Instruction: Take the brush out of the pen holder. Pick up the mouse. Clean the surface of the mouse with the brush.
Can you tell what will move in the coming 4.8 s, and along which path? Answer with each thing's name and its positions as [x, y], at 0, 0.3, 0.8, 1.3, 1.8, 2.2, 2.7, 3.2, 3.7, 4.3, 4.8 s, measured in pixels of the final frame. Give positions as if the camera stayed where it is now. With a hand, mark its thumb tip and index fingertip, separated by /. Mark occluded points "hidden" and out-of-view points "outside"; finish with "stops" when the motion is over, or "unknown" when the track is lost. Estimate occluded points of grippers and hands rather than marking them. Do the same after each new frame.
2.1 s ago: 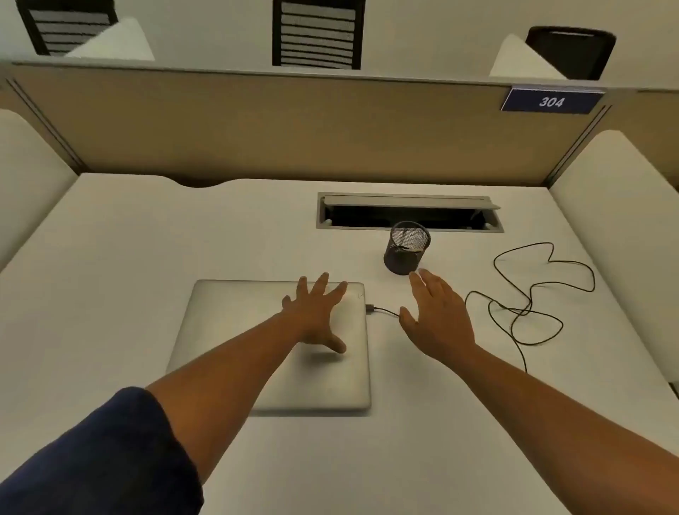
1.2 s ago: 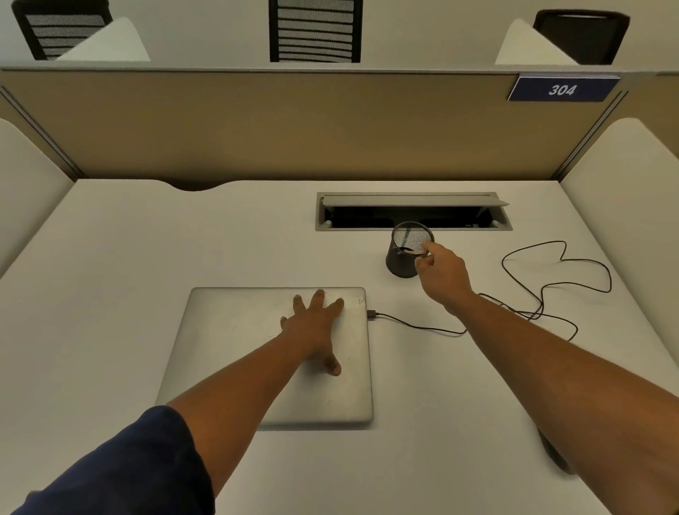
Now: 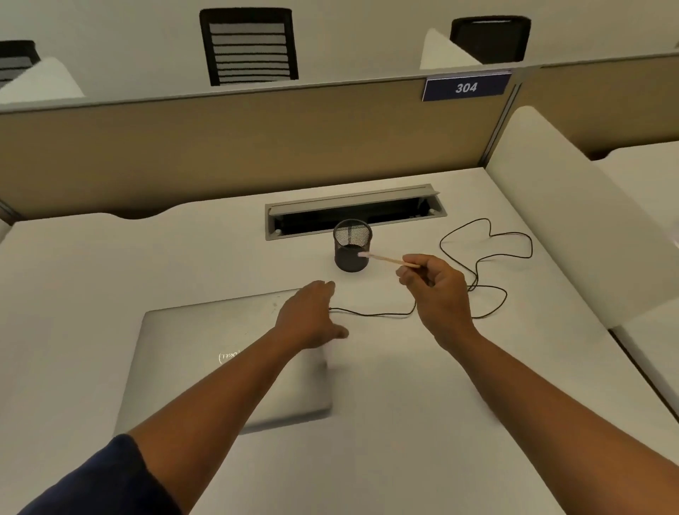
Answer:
small wooden-handled brush: [390, 260] [471, 303] [568, 364] [582, 389] [590, 391] [653, 438] outside outside outside outside outside
black wired mouse: [497, 391] [497, 391] [497, 391] [497, 391] [509, 390] [543, 430] outside outside outside outside outside
left hand: [352, 332]/[334, 281] [432, 361]/[416, 296] [513, 425]/[477, 322] [531, 433]/[482, 333] [535, 437]/[497, 340] [551, 495]/[559, 373] outside outside outside outside outside
right hand: [406, 272]/[406, 261] [486, 310]/[484, 304] [601, 373]/[590, 372] [614, 401]/[599, 394] [612, 400]/[602, 391] outside/[670, 452] outside outside outside outside outside

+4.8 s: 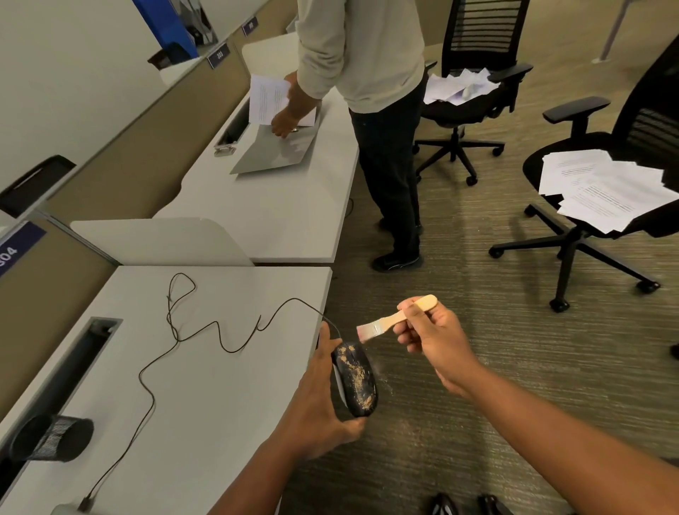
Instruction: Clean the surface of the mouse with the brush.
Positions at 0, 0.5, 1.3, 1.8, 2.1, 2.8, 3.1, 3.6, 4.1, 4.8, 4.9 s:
small wooden-handled brush: [395, 319] [387, 333] [382, 331] [381, 343] [372, 342] [377, 365] [388, 371] [385, 356] [386, 378] [396, 363] [388, 359]
black wired mouse: [355, 379] [356, 388] [354, 390] [351, 397] [352, 398] [343, 391] [341, 391] stops
left hand: [375, 428]/[330, 326] [376, 436]/[330, 329] [375, 436]/[324, 331] [369, 443]/[320, 338] [372, 445]/[323, 339] [365, 435]/[308, 334] [368, 429]/[303, 335] [369, 433]/[305, 336] [373, 429]/[303, 334] stops
right hand: [405, 304]/[396, 309] [397, 316]/[388, 323] [387, 323]/[385, 326] [383, 341]/[382, 342] [370, 335]/[373, 344] [380, 364]/[376, 371] [392, 367]/[390, 375] [386, 360]/[380, 355] [394, 378]/[383, 376] [399, 369]/[392, 361] [393, 364]/[384, 356]

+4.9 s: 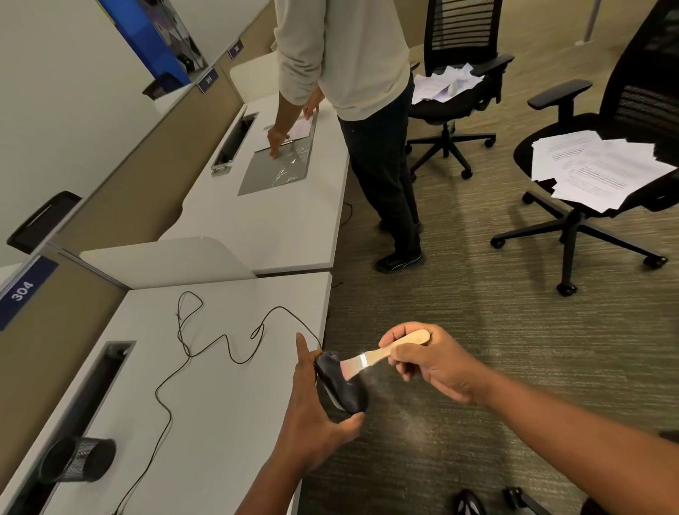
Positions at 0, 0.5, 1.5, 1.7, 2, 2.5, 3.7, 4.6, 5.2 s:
small wooden-handled brush: [384, 353] [396, 359] [377, 364] [378, 372] [381, 376] [383, 354] [385, 356] [385, 369] [380, 375]
left hand: [374, 421]/[303, 335] [372, 425]/[304, 338] [374, 422]/[305, 337] [375, 424]/[307, 338] [375, 421]/[302, 334] [374, 416]/[303, 333] [369, 420]/[328, 350] [370, 416]/[336, 352] [370, 417]/[336, 353]
right hand: [390, 357]/[381, 350] [399, 357]/[390, 356] [380, 358]/[370, 363] [379, 367]/[372, 373] [380, 372]/[372, 377] [382, 346]/[378, 352] [385, 341]/[379, 352] [379, 354]/[375, 365] [373, 364]/[372, 375]

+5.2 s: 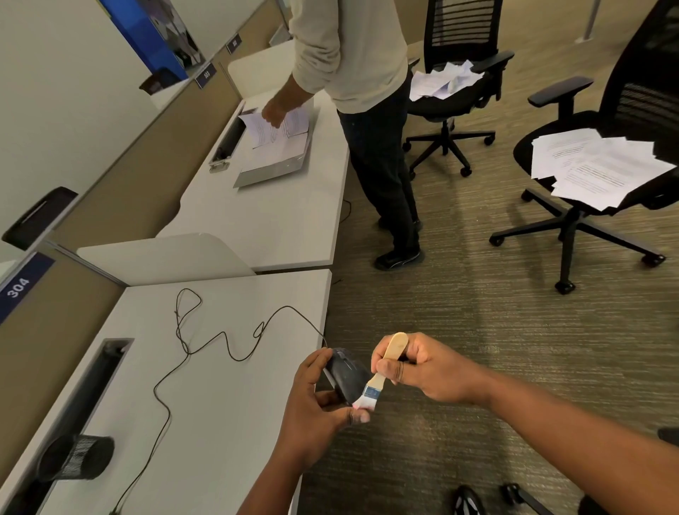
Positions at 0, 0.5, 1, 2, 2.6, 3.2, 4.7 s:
small wooden-handled brush: [382, 373] [385, 370] [386, 365] [389, 354] [380, 347] [385, 343] [389, 380]
left hand: [372, 415]/[336, 351] [371, 416]/[344, 355] [372, 423]/[350, 359] [371, 418]/[349, 357] [370, 415]/[348, 358] [376, 419]/[316, 332] [374, 425]/[306, 331]
right hand: [375, 362]/[373, 373] [377, 358]/[376, 369] [379, 353]/[375, 362] [385, 341]/[383, 351] [381, 349]/[368, 346] [383, 340]/[373, 344] [394, 373]/[388, 378]

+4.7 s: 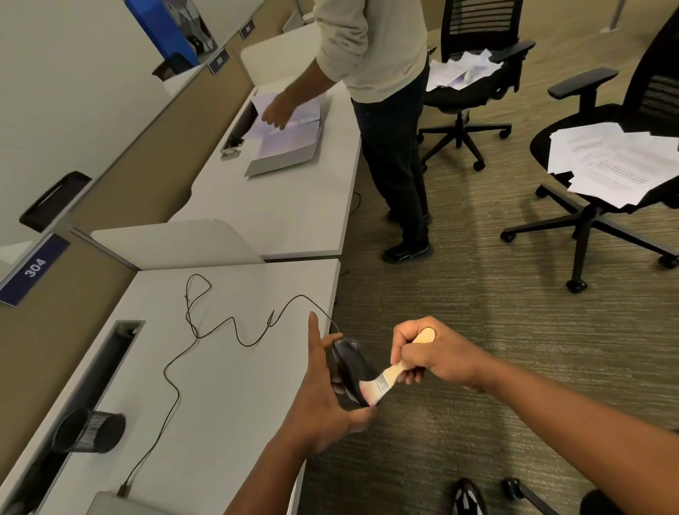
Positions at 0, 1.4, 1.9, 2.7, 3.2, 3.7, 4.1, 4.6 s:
small wooden-handled brush: [397, 368] [382, 351] [381, 351] [388, 337] [356, 354] [378, 381] [370, 365] [376, 351]
right hand: [401, 361]/[395, 367] [386, 336]/[382, 339] [389, 340]/[380, 351] [396, 325]/[388, 337] [359, 363]/[338, 355] [377, 385]/[367, 392] [370, 368]/[356, 369] [371, 347]/[369, 356]

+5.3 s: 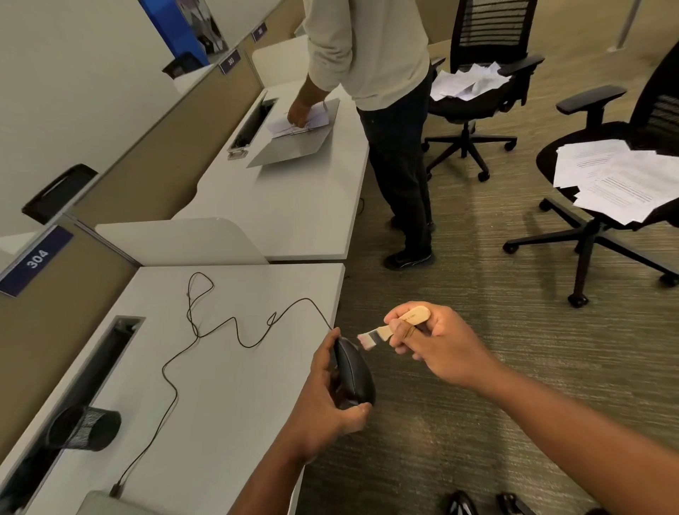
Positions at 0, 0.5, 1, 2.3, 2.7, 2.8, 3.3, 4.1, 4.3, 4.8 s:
small wooden-handled brush: [393, 328] [392, 332] [396, 333] [401, 331] [387, 328] [396, 327] [392, 324] [384, 347] [382, 349] [385, 330]
black wired mouse: [354, 373] [351, 374] [355, 373] [354, 378] [359, 381] [358, 379] [357, 382] [359, 389] stops
left hand: [375, 416]/[343, 334] [373, 422]/[342, 337] [377, 412]/[343, 336] [368, 406]/[328, 330] [371, 407]/[328, 329] [371, 408]/[329, 329] [371, 411]/[327, 331] [373, 415]/[338, 340] stops
right hand: [392, 323]/[386, 325] [391, 329]/[384, 327] [394, 335]/[387, 332] [401, 335]/[395, 326] [395, 327]/[387, 326] [400, 323]/[393, 323] [395, 325]/[390, 320] [380, 352]/[382, 351] [378, 352]/[382, 353] [383, 339]/[375, 330]

